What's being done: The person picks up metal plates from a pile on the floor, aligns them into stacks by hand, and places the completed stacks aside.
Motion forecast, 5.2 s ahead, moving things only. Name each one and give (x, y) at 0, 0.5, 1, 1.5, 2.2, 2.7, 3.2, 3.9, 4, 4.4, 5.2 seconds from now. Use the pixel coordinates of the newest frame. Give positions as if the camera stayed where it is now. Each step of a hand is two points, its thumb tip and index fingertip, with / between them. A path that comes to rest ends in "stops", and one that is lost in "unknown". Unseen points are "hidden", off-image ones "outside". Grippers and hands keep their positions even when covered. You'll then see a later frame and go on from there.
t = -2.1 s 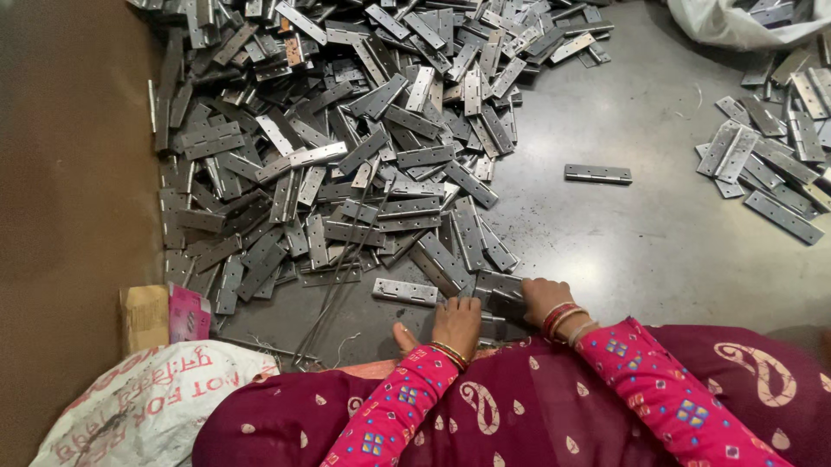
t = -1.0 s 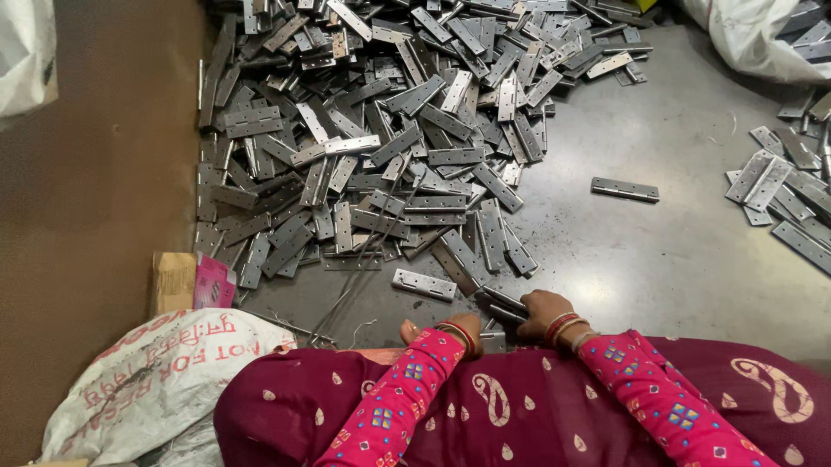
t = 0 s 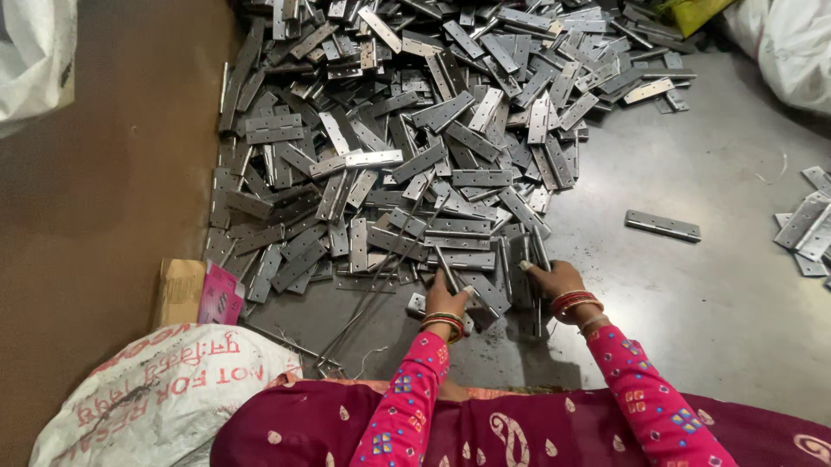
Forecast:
stack of metal hinge plates: (525, 270) (513, 274) (499, 292) (505, 297) (515, 295) (520, 292) (537, 265) (551, 268) (548, 274) (533, 286) outside
left hand: (475, 280)/(442, 267) (490, 286)/(446, 285) (488, 291)/(470, 287) (494, 296)/(462, 285) (512, 310)/(474, 295) (521, 316)/(496, 294) (526, 298)/(501, 240) (528, 290)/(521, 242) (529, 299)/(523, 241) (517, 311)/(513, 277) (826, 237)/outside
right hand: (524, 264)/(543, 278) (517, 274)/(541, 280) (512, 291)/(523, 291) (509, 291)/(544, 284) (520, 291)/(532, 292) (518, 297)/(523, 298) (528, 304)/(533, 261) (538, 301)/(546, 255) (539, 310)/(546, 253) (525, 309)/(528, 278) outside

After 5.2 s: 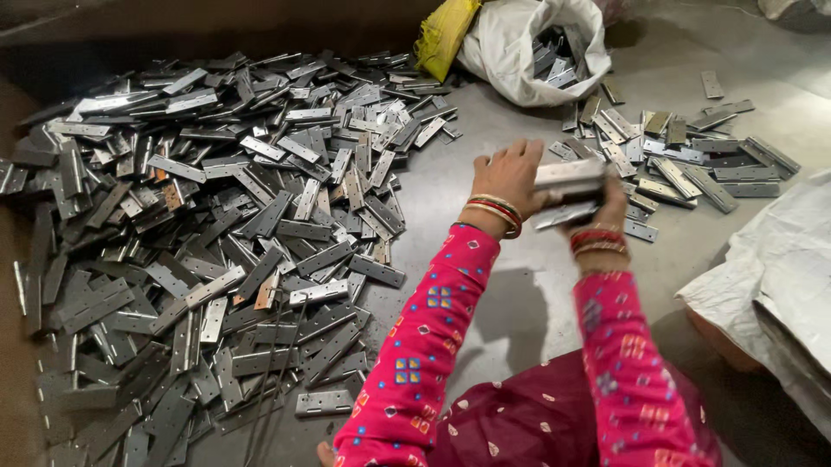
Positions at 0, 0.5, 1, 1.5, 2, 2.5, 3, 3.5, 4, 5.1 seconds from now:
stack of metal hinge plates: hidden hidden (404, 381) (405, 366) (371, 352) (361, 353) (358, 344) (363, 333) (386, 342) (393, 326)
left hand: (550, 203)/(532, 161) (395, 368)/(378, 350) (405, 402)/(373, 382) (360, 375)/(360, 370) (356, 374)/(355, 365) (372, 375)/(352, 382) (366, 361)/(356, 367) (376, 350)/(351, 339) (393, 373)/(368, 332) (383, 349)/(370, 322)
right hand: (608, 171)/(586, 170) (436, 298)/(446, 283) (429, 398)/(427, 365) (440, 377)/(441, 359) (376, 324)/(377, 307) (360, 338)/(369, 310) (352, 341)/(368, 321) (370, 333)/(369, 311) (402, 351)/(392, 326) (401, 349)/(394, 320)

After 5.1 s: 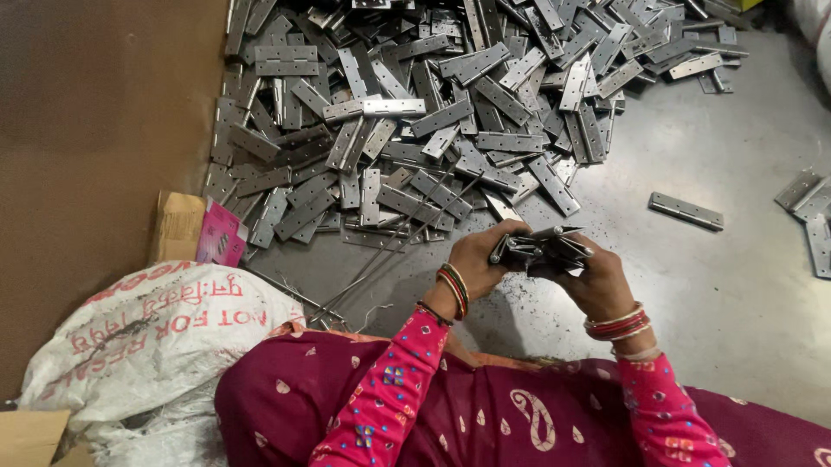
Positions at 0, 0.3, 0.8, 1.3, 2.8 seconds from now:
stack of metal hinge plates: (541, 252) (528, 274) (537, 288) (543, 279) outside
left hand: (513, 265)/(520, 233) (513, 295)/(518, 253) (509, 308)/(527, 257) (511, 299)/(521, 260) (519, 298)/(519, 274)
right hand: (538, 277)/(545, 246) (526, 300)/(533, 265) (544, 312)/(540, 262) (546, 305)/(548, 272) outside

